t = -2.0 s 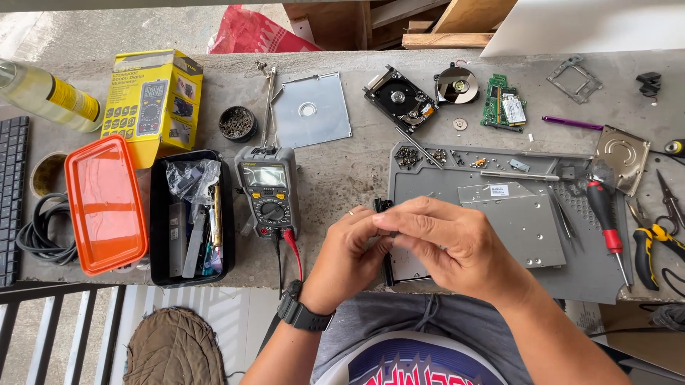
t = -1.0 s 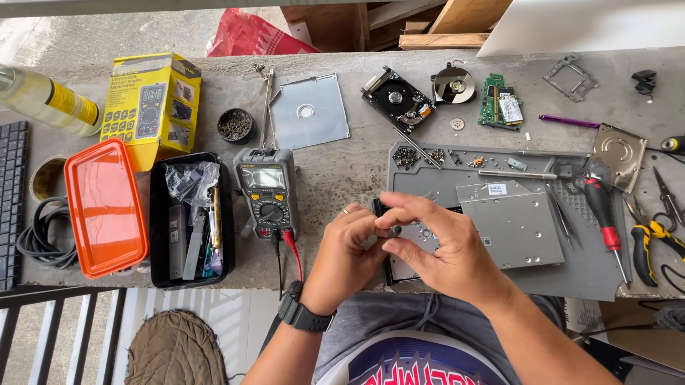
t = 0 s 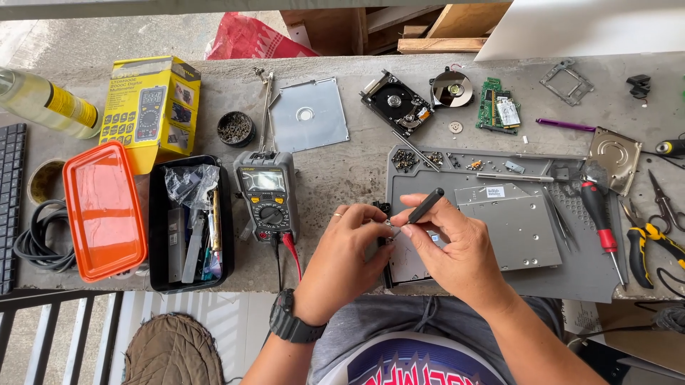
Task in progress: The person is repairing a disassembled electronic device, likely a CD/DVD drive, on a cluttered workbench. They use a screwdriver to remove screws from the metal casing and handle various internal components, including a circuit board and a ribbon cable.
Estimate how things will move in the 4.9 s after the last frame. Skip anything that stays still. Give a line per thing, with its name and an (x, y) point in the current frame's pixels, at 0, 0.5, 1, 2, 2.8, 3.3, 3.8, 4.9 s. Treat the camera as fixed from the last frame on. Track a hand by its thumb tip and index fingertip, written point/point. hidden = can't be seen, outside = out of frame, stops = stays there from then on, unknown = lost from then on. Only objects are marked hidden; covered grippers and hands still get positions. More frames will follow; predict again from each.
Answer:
black precision screwdriver: (422, 210) (448, 212) (464, 242) (459, 258) (436, 275) (442, 266) hidden (445, 271)
left hand: (390, 247)/(390, 236) (375, 253)/(387, 242) (360, 177)/(359, 176) (383, 228)/(394, 222) (416, 279)/(440, 270) (419, 275)/(416, 284) (425, 276)/(434, 282) (428, 275)/(430, 270)
right hand: (407, 227)/(403, 200) (429, 229)/(430, 204) (441, 265)/(492, 206) (442, 269)/(479, 227) (435, 301)/(430, 282) (445, 289)/(437, 271) (449, 293)/(438, 279) (432, 275)/(430, 258)

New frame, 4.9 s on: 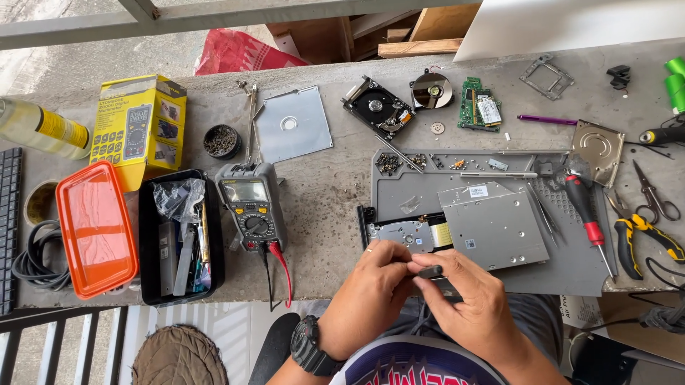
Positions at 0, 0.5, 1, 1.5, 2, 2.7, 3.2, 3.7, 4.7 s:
black precision screwdriver: (430, 272) (474, 249) (475, 230) (460, 230) hidden hidden hidden hidden hidden
left hand: (416, 276)/(418, 271) (421, 276)/(410, 277) (348, 182)/(346, 182) (369, 209)/(365, 204) (425, 248)/(432, 243) (425, 245)/(424, 255) (417, 247)/(419, 254) (440, 243)/(429, 255) (436, 243)/(446, 246)
right hand: (418, 276)/(414, 260) (446, 265)/(450, 242) (450, 249)/(517, 204) (439, 244)/(487, 205) (439, 254)/(420, 239) (437, 254)/(429, 239) (444, 253)/(433, 243) (441, 242)/(436, 233) (440, 248)/(432, 239)

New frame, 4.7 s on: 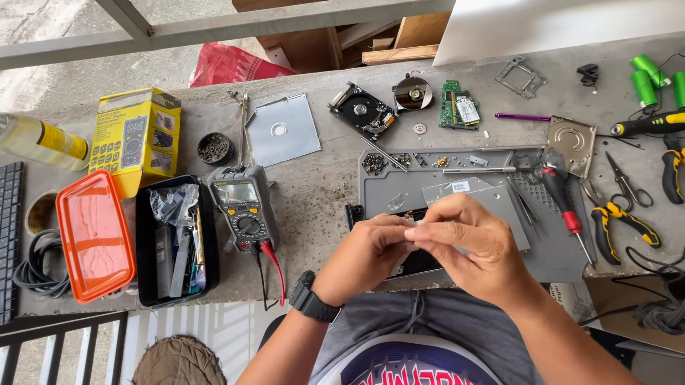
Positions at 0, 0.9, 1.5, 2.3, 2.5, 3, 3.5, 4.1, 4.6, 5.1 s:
black precision screwdriver: hidden (424, 240) (458, 221) (474, 200) (483, 199) (454, 245) (450, 253) (446, 255) (440, 249) (430, 253)
left hand: (418, 238)/(426, 240) (400, 254)/(404, 244) (404, 257)/(405, 239) (333, 190)/(337, 180) (324, 192)/(327, 175) (371, 310)/(368, 212) (366, 299)/(369, 213) (357, 290)/(373, 219) (370, 300)/(372, 223) (369, 296)/(372, 225)
right hand: (418, 240)/(409, 232) (409, 245)/(410, 238) (431, 236)/(431, 214) (448, 228)/(450, 205) (459, 228)/(461, 206) (439, 257)/(422, 238) (431, 264)/(418, 238) (426, 265)/(417, 240) (434, 262)/(425, 252) (418, 268)/(434, 232)

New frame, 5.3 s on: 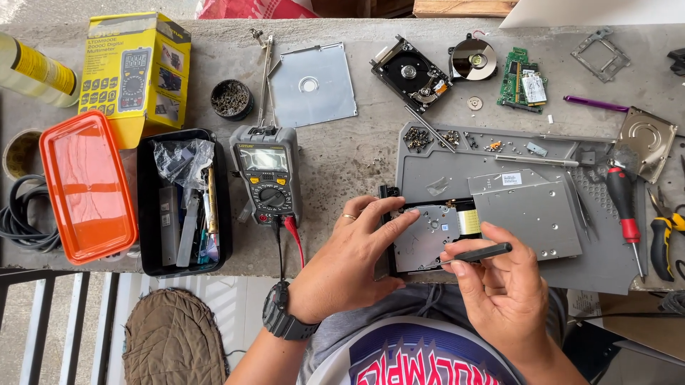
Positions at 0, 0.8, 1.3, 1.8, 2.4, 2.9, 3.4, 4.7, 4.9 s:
black precision screwdriver: (477, 255) (473, 277) (450, 281) (444, 281) (454, 280) (462, 280) (462, 262) (483, 259) (491, 258)
left hand: (398, 285)/(416, 212) (400, 286)/(415, 218) (400, 283)/(414, 219) (402, 283)/(415, 219) (425, 270)/(440, 254) (439, 284)/(425, 266) (409, 261)/(424, 260) (388, 245)/(397, 223) (414, 265)/(413, 256)
right hand: (459, 267)/(483, 230) (458, 281)/(474, 261) (439, 292)/(461, 290) (451, 295)/(448, 293) (469, 278)/(458, 261) (424, 272)/(432, 266) (433, 269)/(440, 250) (443, 269)/(449, 249) (448, 269)/(457, 247)

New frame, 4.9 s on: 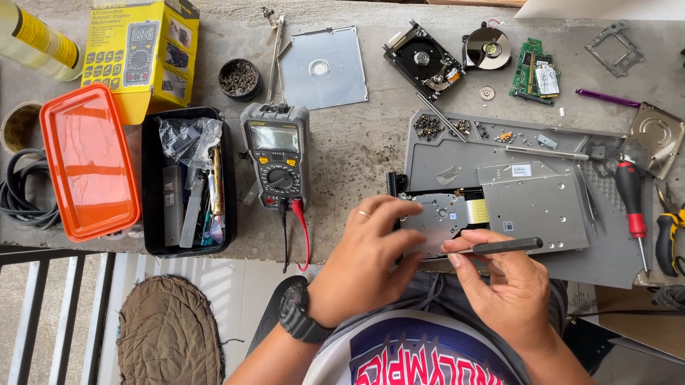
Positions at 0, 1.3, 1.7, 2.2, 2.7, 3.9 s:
black precision screwdriver: (500, 247) (519, 248) (535, 201) (501, 177) (466, 190) (477, 172)
left hand: (422, 253)/(422, 243) (433, 247)/(427, 255) (376, 154)/(372, 154) (397, 178)/(405, 166) (405, 190)/(414, 178) (442, 192)/(450, 192)
right hand: (455, 258)/(465, 236) (461, 253)/(476, 234) (476, 221)/(538, 175) (456, 197)/(540, 150) (448, 198)/(486, 155) (481, 167)/(462, 145)

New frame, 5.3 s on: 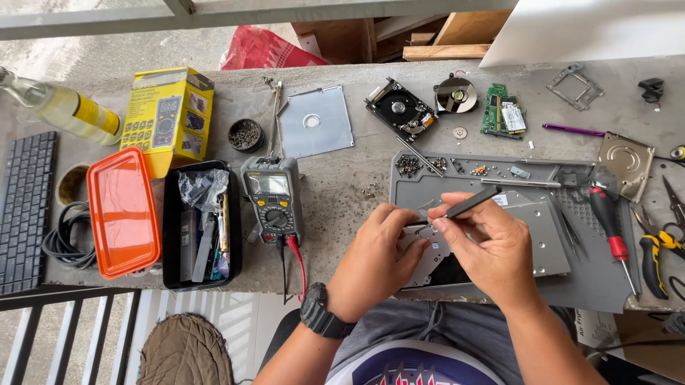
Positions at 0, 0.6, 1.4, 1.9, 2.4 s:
black precision screwdriver: (468, 204) (476, 215) (608, 242) stops
left hand: (422, 241)/(416, 221) (370, 190)/(377, 189) (384, 230)/(390, 217) (385, 238)/(388, 227) (395, 266)/(388, 226)
right hand: (438, 221)/(442, 199) (447, 228)/(453, 208) (568, 271)/(587, 256) (595, 273)/(595, 262) (499, 295)/(504, 286)

